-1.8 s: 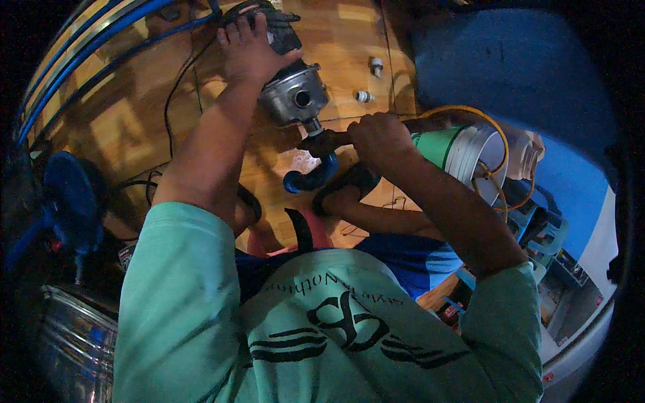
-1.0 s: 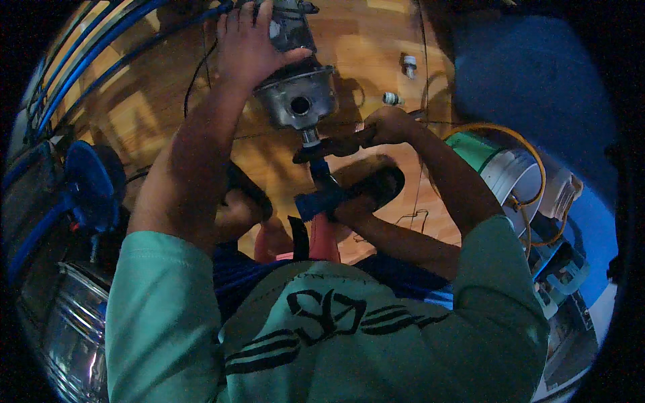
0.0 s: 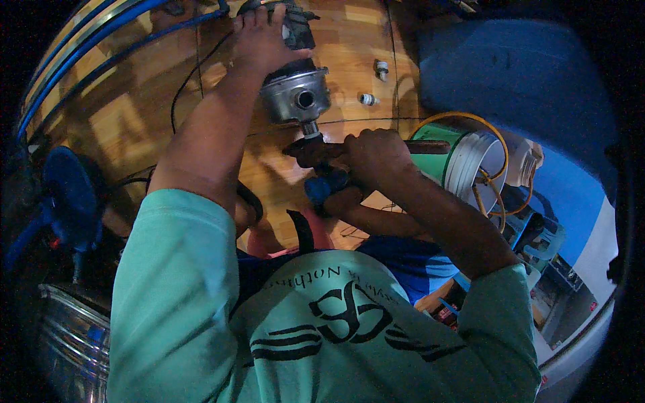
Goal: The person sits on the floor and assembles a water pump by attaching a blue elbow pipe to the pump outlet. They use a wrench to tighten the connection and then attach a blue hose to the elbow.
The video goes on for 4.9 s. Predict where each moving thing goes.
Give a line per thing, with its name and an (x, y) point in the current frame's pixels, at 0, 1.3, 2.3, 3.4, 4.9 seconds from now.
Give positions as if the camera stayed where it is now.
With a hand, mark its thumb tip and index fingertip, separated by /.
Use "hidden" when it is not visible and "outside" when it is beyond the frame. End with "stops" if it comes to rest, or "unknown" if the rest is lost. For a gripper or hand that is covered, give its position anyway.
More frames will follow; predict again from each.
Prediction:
rusty pipe wrench: (343, 150) (352, 140) (351, 137) (348, 147) (348, 141)
blue elbow pipe: (331, 179) (331, 179) (339, 164) (325, 166) (312, 168)
right hand: (346, 164)/(359, 154) (362, 148)/(370, 137) (361, 152)/(369, 136) (356, 157)/(363, 146) (359, 144)/(367, 136)

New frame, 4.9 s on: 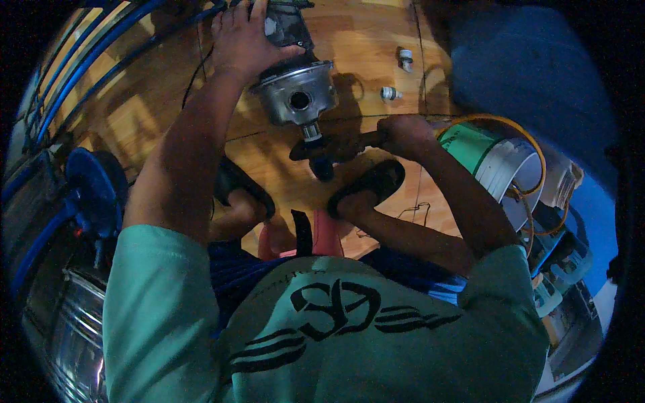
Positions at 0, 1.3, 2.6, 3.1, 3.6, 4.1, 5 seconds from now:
rusty pipe wrench: (363, 141) (356, 149) (368, 151) (343, 163) (360, 144) (363, 139) (365, 145)
blue elbow pipe: (322, 169) (322, 168) (308, 178) (308, 178) (314, 175) (313, 175) (307, 187)
right hand: (374, 145)/(385, 136) (363, 163)/(380, 151) (376, 163)/(388, 149) (353, 183)/(360, 169) (365, 156)/(384, 146) (374, 156)/(387, 138) (375, 150)/(385, 138)

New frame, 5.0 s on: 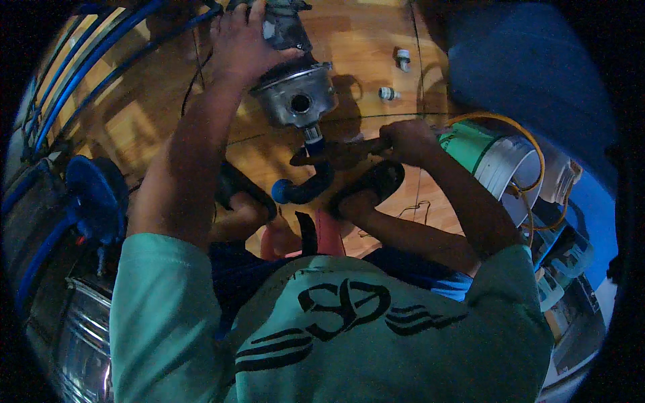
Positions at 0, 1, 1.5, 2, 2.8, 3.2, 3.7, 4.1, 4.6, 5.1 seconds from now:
rusty pipe wrench: (367, 147) (369, 144) (367, 132) (374, 142) (370, 147) (370, 137) (365, 134) (372, 151) (356, 153) (371, 144)
blue elbow pipe: (309, 188) (314, 188) (334, 189) (337, 186) (341, 187) (343, 181) (347, 177) (350, 175) stops
left hand: (278, 37)/outside (313, 51)/outside (298, 50)/outside (302, 52)/outside (311, 53)/outside (307, 49)/outside (301, 54)/outside (306, 50)/outside stops
right hand: (377, 152)/(387, 140) (380, 161)/(391, 146) (378, 133)/(385, 119) (384, 150)/(397, 138) (382, 161)/(392, 149) (387, 150)/(398, 133) (377, 138)/(385, 127) (371, 164)/(392, 154) (354, 168)/(377, 163) (378, 157)/(394, 147)

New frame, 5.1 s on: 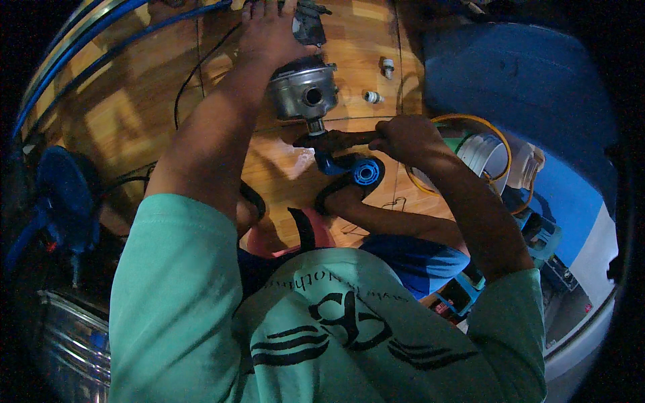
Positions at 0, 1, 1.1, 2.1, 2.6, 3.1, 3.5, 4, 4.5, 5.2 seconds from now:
rusty pipe wrench: (365, 137) (353, 134) (348, 135) (363, 139) (362, 136) (344, 132) (366, 143) (359, 143) (361, 140) (345, 134)
blue elbow pipe: (345, 165) (333, 166) (329, 167) (340, 157) (335, 156) (311, 164) (319, 162) (319, 162) (319, 160) (301, 173)
right hand: (373, 148)/(385, 139) (364, 133)/(370, 122) (358, 132)/(362, 125) (366, 152)/(384, 143) (379, 147)/(386, 131) (353, 134)/(360, 123) (372, 153)/(382, 142) (366, 154)/(380, 146) (373, 153)/(383, 139) (358, 134)/(364, 124)

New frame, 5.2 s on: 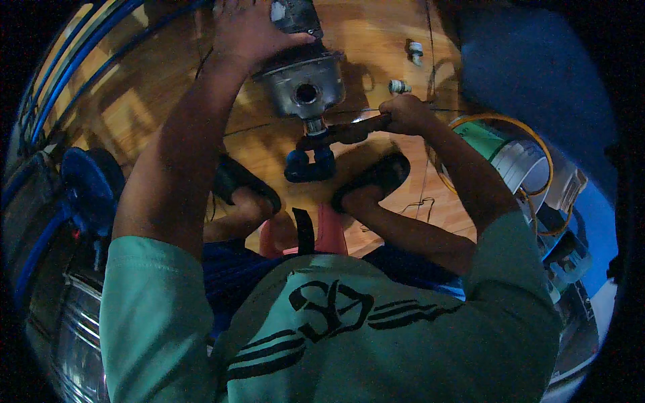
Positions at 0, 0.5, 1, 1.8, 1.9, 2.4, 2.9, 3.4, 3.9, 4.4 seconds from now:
rusty pipe wrench: (365, 127) (375, 134) (374, 148) (372, 152) (370, 150) (372, 148) (374, 140) (371, 145) (373, 142) (364, 130)
right hand: (379, 128)/(387, 117) (390, 144)/(397, 133) (396, 155)/(400, 145) (395, 165)/(398, 153) (394, 166)/(395, 153) (393, 166)/(394, 150) (399, 149)/(398, 143) (396, 156)/(395, 147) (397, 152)/(399, 141) (382, 131)/(392, 116)

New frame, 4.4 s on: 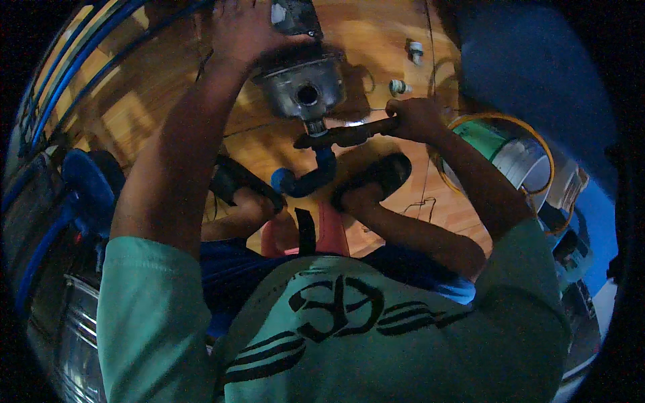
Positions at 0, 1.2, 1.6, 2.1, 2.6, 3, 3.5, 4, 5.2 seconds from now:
rusty pipe wrench: (365, 130) (369, 151) (375, 142) (370, 128) (380, 139) (361, 157) (376, 140) (376, 139) (384, 155)
blue elbow pipe: (310, 181) (307, 186) (307, 186) (332, 185) (335, 184) (335, 184) (335, 184) (337, 182) (353, 176)
right hand: (383, 131)/(393, 116) (384, 168)/(393, 156) (394, 160)/(402, 142) (386, 127)/(394, 114) (398, 143)/(408, 134) (374, 184)/(377, 167) (402, 153)/(409, 141) (397, 150)/(406, 137) (398, 166)/(411, 151)

